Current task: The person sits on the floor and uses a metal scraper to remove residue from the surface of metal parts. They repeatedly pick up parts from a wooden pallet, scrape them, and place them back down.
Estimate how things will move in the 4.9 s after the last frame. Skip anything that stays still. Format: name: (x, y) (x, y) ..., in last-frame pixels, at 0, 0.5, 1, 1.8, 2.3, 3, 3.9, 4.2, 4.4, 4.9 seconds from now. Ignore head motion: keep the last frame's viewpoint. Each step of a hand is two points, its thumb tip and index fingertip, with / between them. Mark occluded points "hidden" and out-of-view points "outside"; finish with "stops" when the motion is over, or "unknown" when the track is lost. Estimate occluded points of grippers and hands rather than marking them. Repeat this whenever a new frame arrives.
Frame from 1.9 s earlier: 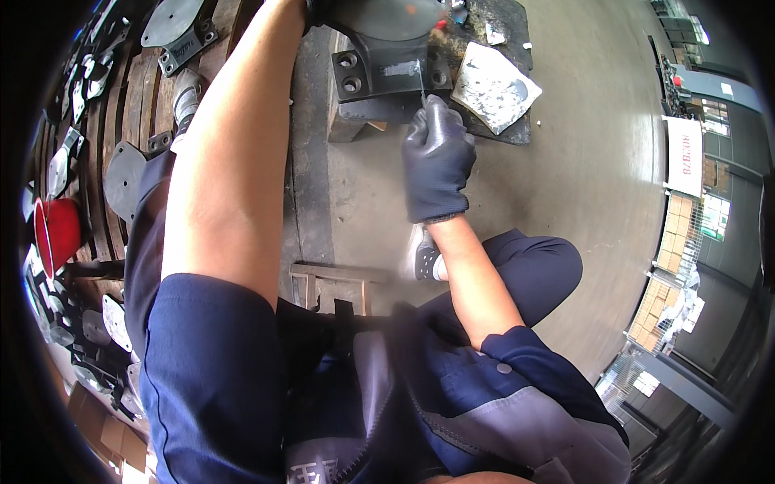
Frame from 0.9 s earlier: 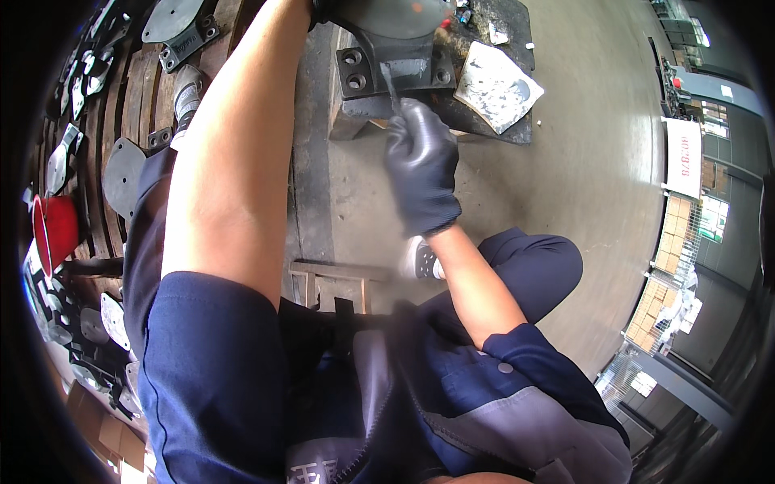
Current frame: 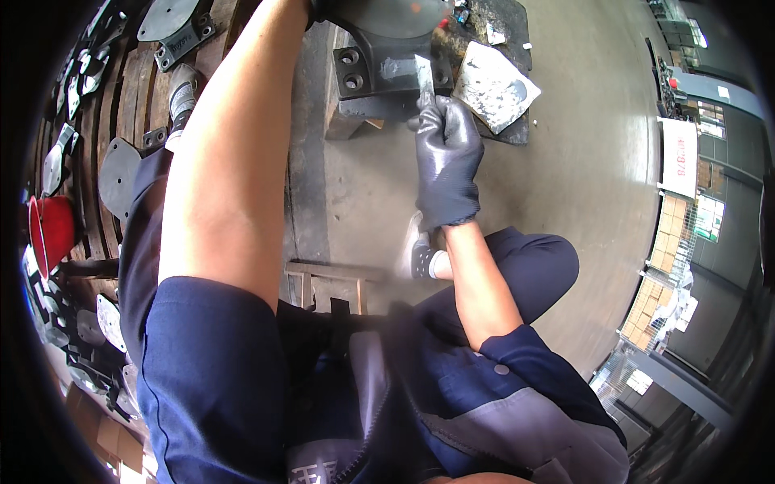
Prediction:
dark metal bracket with oval plate: (387, 35) (389, 38) (387, 37) hidden hidden (380, 34) (374, 17) (366, 10) (356, 8) (368, 10)
flat metal scraper: (425, 81) (412, 81) (375, 86) (416, 82) (360, 98) (445, 118) (449, 69) (444, 52) (444, 48) (438, 47)
left hand: (365, 30)/outside (366, 27)/outside (364, 8)/outside unknown
right hand: (427, 111)/(422, 105) (407, 126)/(419, 118) (376, 134)/(380, 110) (424, 120)/(431, 122) (378, 135)/(383, 124) (445, 146)/(433, 136) (463, 91)/(450, 75) (458, 83)/(448, 63) (461, 78)/(449, 61) (462, 67)/(460, 47)

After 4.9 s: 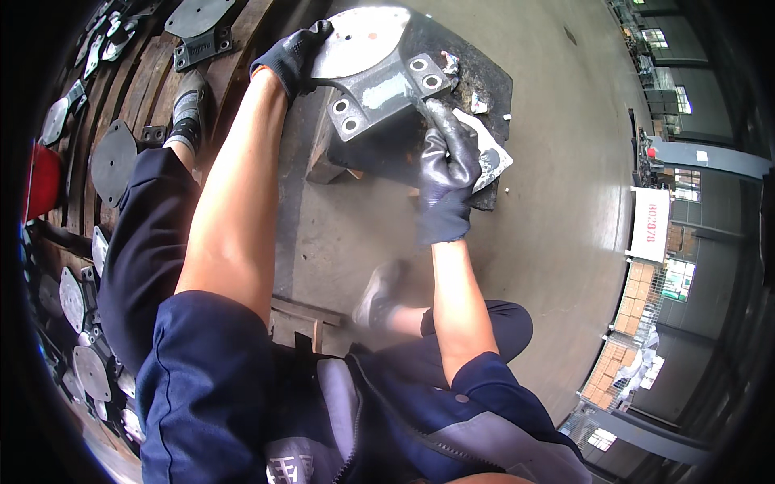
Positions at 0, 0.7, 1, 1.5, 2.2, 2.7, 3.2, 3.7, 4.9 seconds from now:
flat metal scraper: (424, 110) (423, 117) (424, 126) (440, 119) (425, 129) (432, 123) (430, 115) (422, 108) (425, 126)
left hand: (327, 22)/(327, 47) (334, 20)/(338, 42) (338, 20)/(341, 39) (342, 18)/(337, 47) (338, 19)/(337, 47) (337, 20)/(339, 45) (340, 27)/(336, 46) (333, 54)/(329, 29) (339, 74)/(328, 29)
right hand: (442, 131)/(443, 113) (437, 154)/(434, 148) (444, 164)/(440, 150) (462, 158)/(457, 125) (449, 158)/(440, 137) (456, 158)/(451, 129) (446, 152)/(441, 121) (431, 150)/(427, 138) (434, 173)/(428, 135)

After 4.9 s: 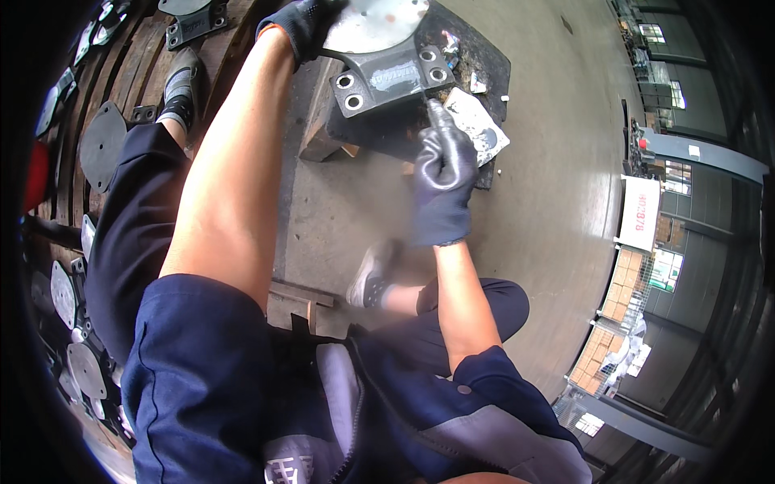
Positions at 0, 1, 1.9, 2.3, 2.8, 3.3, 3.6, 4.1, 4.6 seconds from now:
flat metal scraper: (427, 102) (418, 98) (423, 116) (443, 105) (433, 103) (426, 108) (429, 91) (422, 85) (402, 99)
left hand: (339, 48)/(329, 5) outside/(345, 24) (341, 6)/(331, 14) outside/(338, 12) (338, 7)/(331, 1) (347, 8)/(334, 15) (354, 5)/(335, 24) (340, 46)/(335, 4) (358, 53)/(355, 5)
right hand: (435, 148)/(432, 110) (426, 116)/(418, 113) (440, 134)/(432, 134) (457, 137)/(458, 114) (448, 135)/(449, 115) (444, 134)/(439, 118) (445, 129)/(446, 98) (432, 122)/(425, 119) (414, 139)/(409, 132)

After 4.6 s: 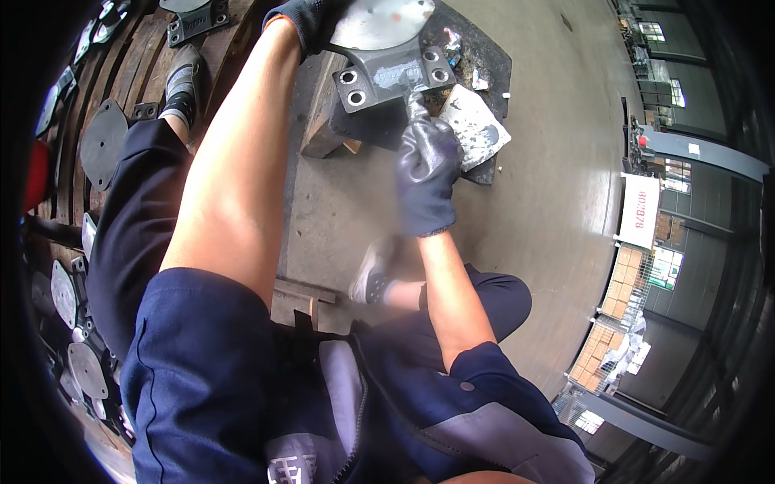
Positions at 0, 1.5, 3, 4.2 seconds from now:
dark metal bracket with oval plate: (386, 42) (389, 45) (390, 47) (329, 103)
flat metal scraper: (409, 97) (388, 104) (358, 127) (413, 138)
left hand: (366, 52)/(363, 3) (383, 31)/(362, 15) outside/(339, 18) (292, 96)/(298, 102)
right hand: (420, 137)/(416, 129) (406, 131)/(400, 126) (393, 161)/(376, 143) (426, 166)/(406, 155)

